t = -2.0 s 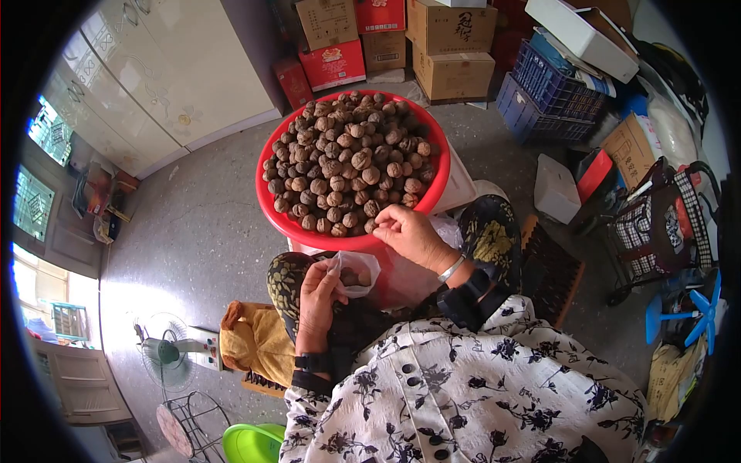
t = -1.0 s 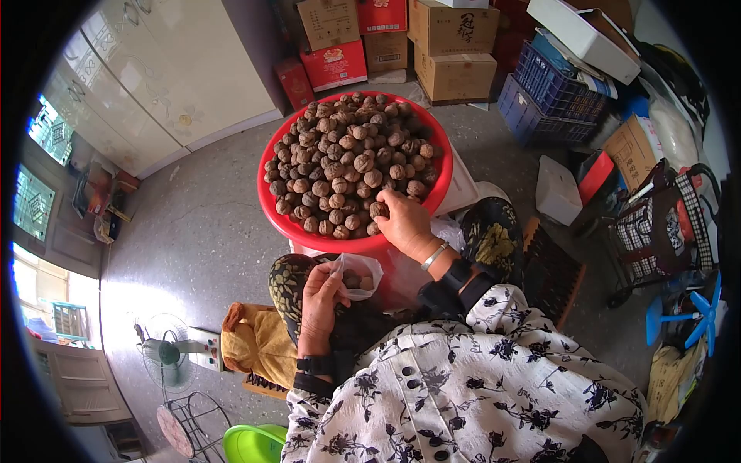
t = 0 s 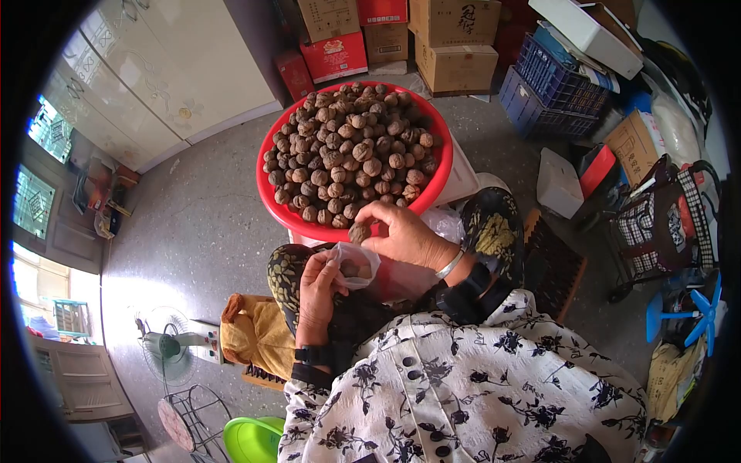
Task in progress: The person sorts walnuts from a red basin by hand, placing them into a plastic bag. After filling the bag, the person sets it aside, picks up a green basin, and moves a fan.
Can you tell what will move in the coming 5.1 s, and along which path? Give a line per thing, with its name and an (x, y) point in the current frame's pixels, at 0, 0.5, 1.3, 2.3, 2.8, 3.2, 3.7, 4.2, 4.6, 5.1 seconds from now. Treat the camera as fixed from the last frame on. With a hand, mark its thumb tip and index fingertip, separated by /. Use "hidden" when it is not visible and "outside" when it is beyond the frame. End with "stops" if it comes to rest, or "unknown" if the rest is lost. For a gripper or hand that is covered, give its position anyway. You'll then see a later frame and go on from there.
brown walnut: (351, 211) (351, 211) (351, 211) (351, 211) (351, 211) (351, 211) (351, 211) (352, 211) (357, 211) (357, 233)
right hand: (365, 242)/(361, 221) (385, 213)/(389, 209) (372, 218)/(385, 213) (370, 218)/(373, 211) (360, 239)/(360, 232) (371, 248)/(381, 246) (370, 247)/(370, 248) (359, 218)/(354, 205) (357, 213)/(358, 204) (361, 237)/(355, 229)

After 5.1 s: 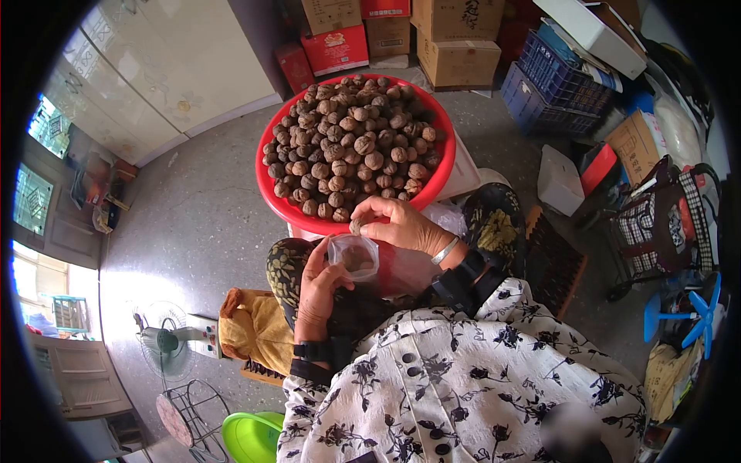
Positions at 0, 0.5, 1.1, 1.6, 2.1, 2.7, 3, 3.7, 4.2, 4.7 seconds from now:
small clear plastic bag: (353, 258) (354, 257) (354, 257) (355, 257) (354, 258) (354, 258) (352, 260) (356, 266) (367, 260) (376, 255)
brown walnut: hidden hidden (399, 156) (399, 156) (399, 156) (396, 163) (359, 219) hidden hidden hidden
left hand: (338, 265)/(333, 237) (338, 266)/(333, 238) (338, 266)/(333, 238) (338, 267)/(334, 238) (339, 267)/(333, 239) (339, 266)/(332, 240) (337, 266)/(331, 240) (239, 285)/(244, 264) (150, 351)/(154, 350) (148, 361)/(140, 361)
right hand: (362, 231)/(356, 223) (363, 234)/(360, 228) (383, 201)/(382, 185) (401, 177)/(401, 147) (395, 173)/(402, 150) (393, 169)/(399, 154) (367, 225)/(361, 211) (368, 268)/(374, 258) (376, 262)/(379, 259) (387, 258)/(382, 254)

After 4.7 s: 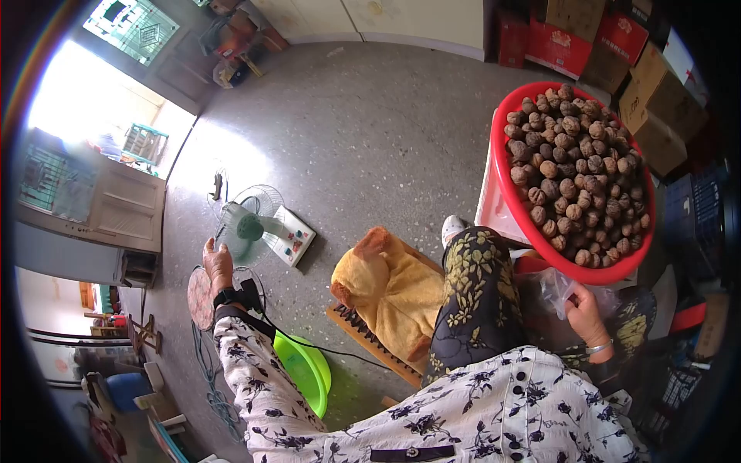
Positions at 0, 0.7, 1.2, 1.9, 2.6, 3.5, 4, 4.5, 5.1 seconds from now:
small clear plastic bag: (557, 293) (556, 293) (554, 292) (550, 290) (551, 291) (549, 289) stops
left hand: (221, 244)/(210, 239) (226, 242)/(214, 234) (222, 247)/(211, 238) (225, 239)/(218, 224) (221, 225)/(224, 211) (220, 233)/(225, 222) (218, 241)/(222, 231) (229, 247)/(222, 228) (391, 249)/(386, 229)
right hand: (563, 302)/(563, 297) (560, 301)/(560, 294) (554, 300)/(555, 285) (549, 298)/(550, 284) (550, 299)/(553, 292) (547, 298)/(549, 288) (546, 296)/(548, 287) (548, 298)/(550, 292) (559, 301)/(569, 299)

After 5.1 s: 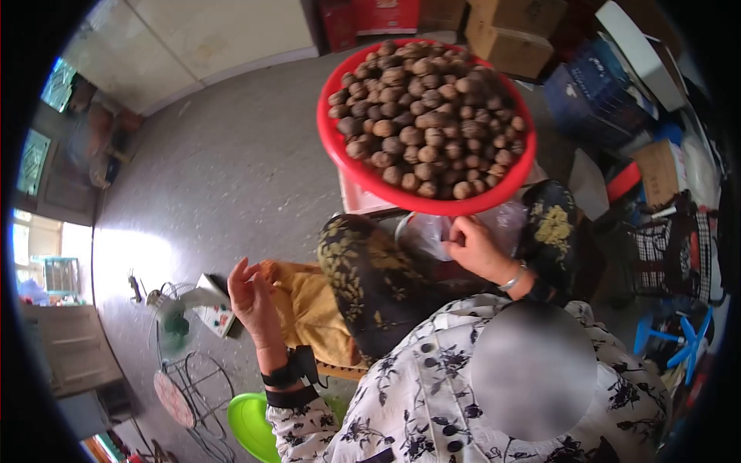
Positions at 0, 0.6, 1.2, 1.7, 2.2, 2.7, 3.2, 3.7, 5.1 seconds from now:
small clear plastic bag: (426, 236) (423, 243) (436, 260) (436, 257) (436, 257) (443, 266) (439, 266) (441, 260) (436, 269)
green plastic basin: (254, 426) (254, 426) (254, 426) (254, 426) (254, 426) (254, 426) (254, 426) (272, 429) (309, 395)
left hand: (257, 276)/(244, 260) (392, 253)/(392, 217) (423, 254)/(418, 241) (420, 250)/(410, 242) (410, 249)/(405, 241) (418, 252)/(416, 249) (327, 294)/(323, 288) (302, 409)/(286, 414) (357, 369)/(344, 362)
right hand: (448, 244)/(457, 237) (446, 250)/(444, 247) (465, 249)/(461, 240) (464, 243)/(465, 239) (460, 238)/(459, 231) (464, 243)/(464, 239) (456, 250)/(458, 248) (455, 246)/(457, 246) (453, 257)/(454, 257)

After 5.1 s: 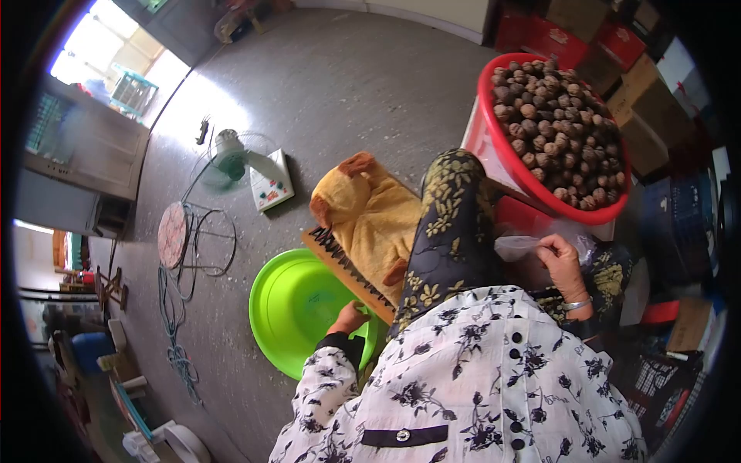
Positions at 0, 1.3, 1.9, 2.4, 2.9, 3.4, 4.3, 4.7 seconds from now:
small clear plastic bag: (520, 252) (550, 271) (303, 210) (322, 315) (335, 310) (353, 307) stops
left hand: (368, 317)/(360, 304) (529, 260)/(527, 252) (265, 211)/(269, 221) (310, 307)/(307, 311) (328, 307)/(326, 308) (350, 305)/(348, 299) (294, 236)/(290, 234) (239, 170)/(229, 158)
right hand: (539, 249)/(540, 250) (551, 254)/(554, 251) (553, 242)/(552, 242) (547, 243)/(545, 242) (544, 247)/(543, 247) (543, 247)/(542, 248) (536, 255)/(536, 255) (531, 255)/(531, 254)

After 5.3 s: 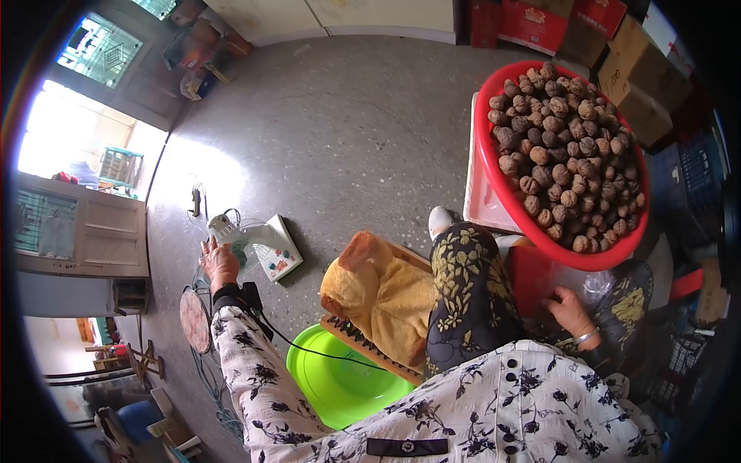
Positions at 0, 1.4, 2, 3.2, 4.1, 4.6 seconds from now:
green and white electric fan: (241, 241) (242, 238) (247, 238) (300, 296) stops
left hand: (228, 256)/(229, 246) (224, 237)/(218, 224) (237, 232)/(231, 224) (506, 235)/(500, 242) (514, 242)/(506, 246) (518, 247)/(510, 251)
right hand: (545, 302)/(545, 300) (541, 299)/(541, 298) (542, 303)/(541, 300) (554, 307)/(554, 302) (562, 297)/(566, 292) (558, 296)/(559, 293)

